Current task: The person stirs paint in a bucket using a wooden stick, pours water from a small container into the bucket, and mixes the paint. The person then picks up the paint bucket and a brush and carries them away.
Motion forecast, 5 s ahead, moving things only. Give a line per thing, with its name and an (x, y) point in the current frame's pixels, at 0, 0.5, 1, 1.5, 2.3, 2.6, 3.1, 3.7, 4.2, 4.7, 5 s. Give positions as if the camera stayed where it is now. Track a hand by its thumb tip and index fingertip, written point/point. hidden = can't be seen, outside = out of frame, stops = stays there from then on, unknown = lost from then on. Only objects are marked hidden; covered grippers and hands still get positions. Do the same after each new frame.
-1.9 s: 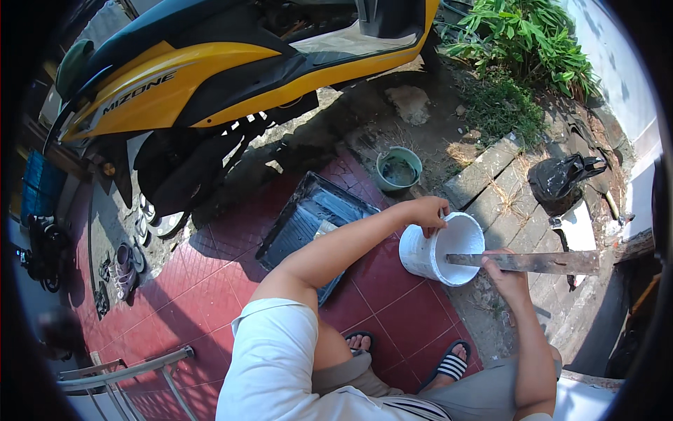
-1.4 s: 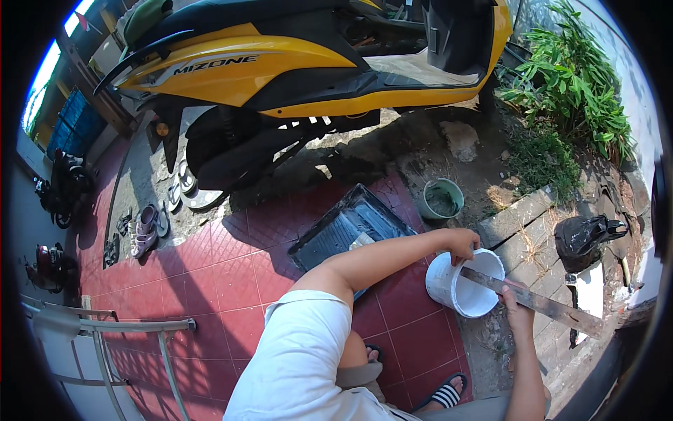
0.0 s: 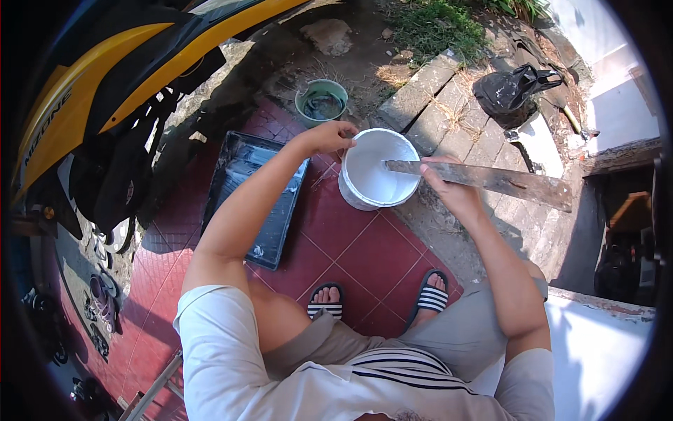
flat wooden stick: (480, 178) (472, 176) (482, 163) (495, 160) (493, 170) (489, 178) (481, 173) (482, 161) (476, 172) stops
left hand: (357, 145)/(359, 139) (350, 134)/(349, 137) (333, 131)/(322, 139) (310, 125)/(305, 133) (342, 137)/(342, 142) (351, 143)/(348, 146) (356, 143)/(356, 142) (357, 146)/(358, 142) (337, 121)/(328, 126) (257, 211)/(246, 210) (258, 173)/(258, 180)
right hand: (424, 169)/(427, 163) (412, 175)/(413, 168) (422, 169)/(424, 165) (436, 156)/(435, 155) (426, 163)/(429, 157) (424, 165)/(427, 157) (421, 164)/(423, 157) (420, 171)/(424, 168) (420, 173)/(421, 167) (424, 175)/(422, 166) (428, 174)/(425, 166)

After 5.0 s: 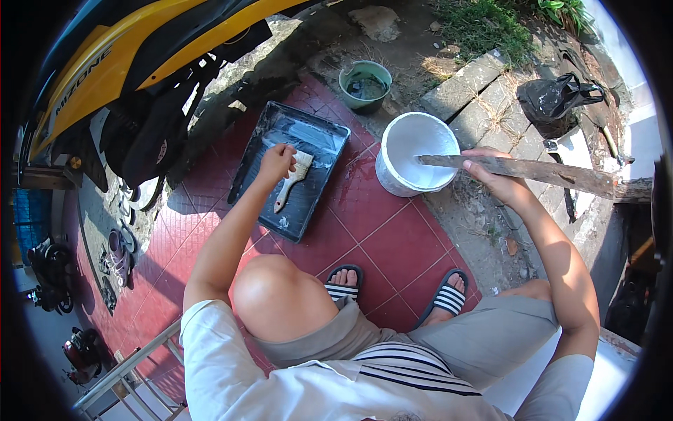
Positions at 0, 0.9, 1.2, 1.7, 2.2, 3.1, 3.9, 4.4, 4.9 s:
small green container: (365, 85) (366, 85) (367, 80) (387, 70) (409, 74) (419, 84) (423, 92) (426, 92) (398, 73)
left hand: (296, 145)/(295, 152) (354, 95)/(366, 105) (349, 89)/(361, 102) (358, 78)/(369, 96) (378, 83)/(385, 99) (385, 88)/(390, 96) (388, 94)/(383, 91) (391, 92)/(390, 92) (370, 80)/(378, 96)

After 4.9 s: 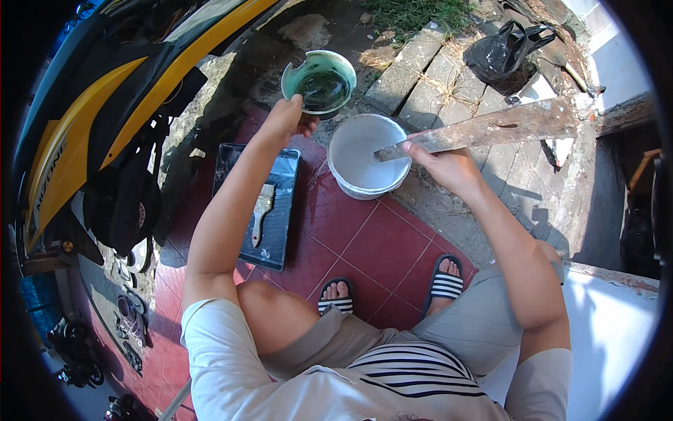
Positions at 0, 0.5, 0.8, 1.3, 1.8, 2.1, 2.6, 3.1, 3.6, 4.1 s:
white paint bucket: (369, 156) (369, 156) (369, 156) (369, 156) (369, 156) (369, 156) (369, 156) (373, 158) (383, 167) (383, 168)
flat wooden stick: (475, 132) (468, 115) (456, 138) (471, 100) (452, 141) (454, 152) (459, 103) (454, 152) (489, 131) (486, 178)
small green container: (319, 84) (301, 91) (301, 93) (301, 96) stops
left hand: (300, 98)/(313, 110) (289, 104)/(304, 112) (291, 105)/(305, 114) (291, 108)/(305, 117) (289, 109)/(305, 118) (282, 100)/(298, 120) (337, 129)/(335, 141) (348, 143)/(350, 138) (359, 154)/(358, 143) (363, 154)/(360, 146)
right hand: (405, 151)/(412, 145) (402, 152)/(407, 150) (388, 141)/(394, 137) (402, 127)/(409, 125) (383, 154)/(384, 150) (386, 150)/(387, 143) (392, 150)/(399, 142) (385, 155)/(387, 144) (422, 159)/(423, 154) (412, 172)/(410, 159)

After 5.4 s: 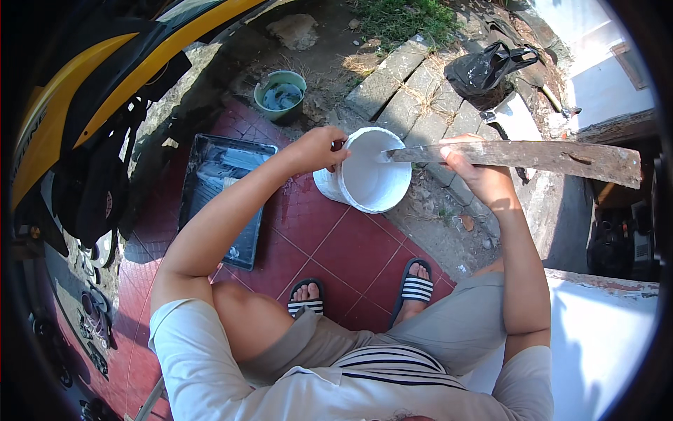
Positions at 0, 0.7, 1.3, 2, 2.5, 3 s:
white paint bucket: (366, 169) (370, 176) (367, 176) (354, 158) (349, 155) (349, 155)
flat wooden stick: (511, 154) (472, 193) (467, 191) (476, 157) (482, 148) (474, 157)
left hand: (350, 156)/(346, 146) (351, 158)/(350, 146) (347, 155)/(345, 146) (323, 141)/(323, 136) (302, 115)/(302, 128) (273, 104)/(283, 111)
right hand: (444, 154)/(442, 147) (413, 183)/(408, 169) (394, 182)/(390, 167) (402, 166)/(404, 161) (411, 147)/(413, 144) (404, 155)/(406, 150)

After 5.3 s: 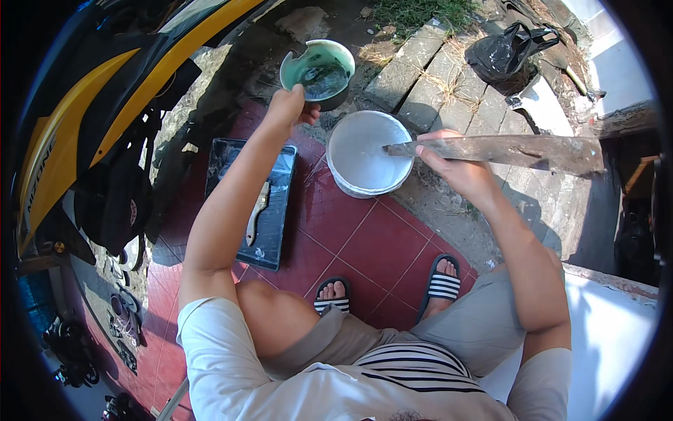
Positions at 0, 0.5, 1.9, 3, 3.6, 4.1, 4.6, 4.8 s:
white paint bucket: (370, 154) (370, 154) (370, 154) (392, 165) (394, 167) stops
flat wooden stick: (494, 149) (485, 140) (453, 150) (487, 159) (487, 140) (486, 163) (507, 168) (501, 154)
small green container: (318, 75) (291, 89) (296, 95) stops
left hand: (302, 88)/(315, 100) (282, 98)/(294, 106) (337, 121)/(336, 133) (363, 140)/(358, 136) (365, 141)/(359, 136) (366, 142)/(360, 138) (374, 142)/(367, 139) (375, 142)/(366, 139)
right hand: (421, 152)/(422, 145) (412, 146)/(416, 140) (384, 158)/(387, 149) (427, 156)/(427, 146) (434, 165)/(430, 154) (418, 188)/(411, 174) (439, 167)/(437, 155) (433, 176)/(433, 168)

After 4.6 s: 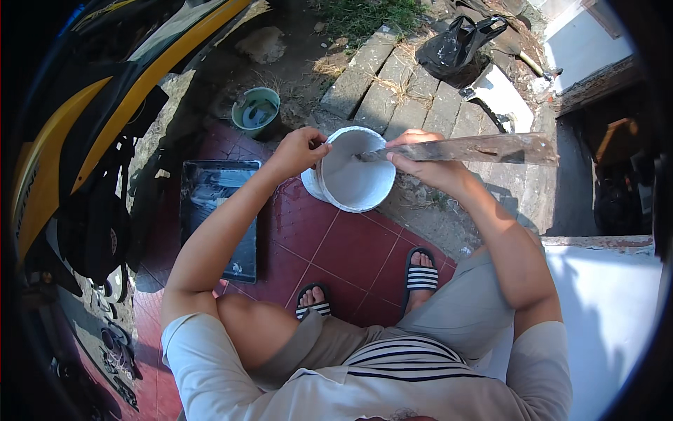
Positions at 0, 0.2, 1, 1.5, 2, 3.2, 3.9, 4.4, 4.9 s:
white paint bucket: (351, 169) (348, 170) (339, 163) stops
flat wooden stick: (459, 149) (450, 138) (474, 137) (479, 140) (474, 133) (448, 134) (463, 135) (436, 149) (433, 158)
left hand: (331, 147)/(324, 145) (331, 147)/(324, 146) (320, 142)/(316, 142) (321, 140)/(316, 140) (319, 139)/(315, 139) (317, 140)/(313, 139) (315, 140)/(312, 140) (322, 142)/(318, 141) (323, 142)/(318, 141)
right hand: (392, 160)/(389, 149) (387, 168)/(388, 162) (401, 146)/(399, 138) (401, 143)/(399, 134) (392, 138)/(394, 130) (380, 141)/(378, 135) (388, 139)/(388, 134) (367, 174)/(366, 167) (370, 159)/(369, 150)

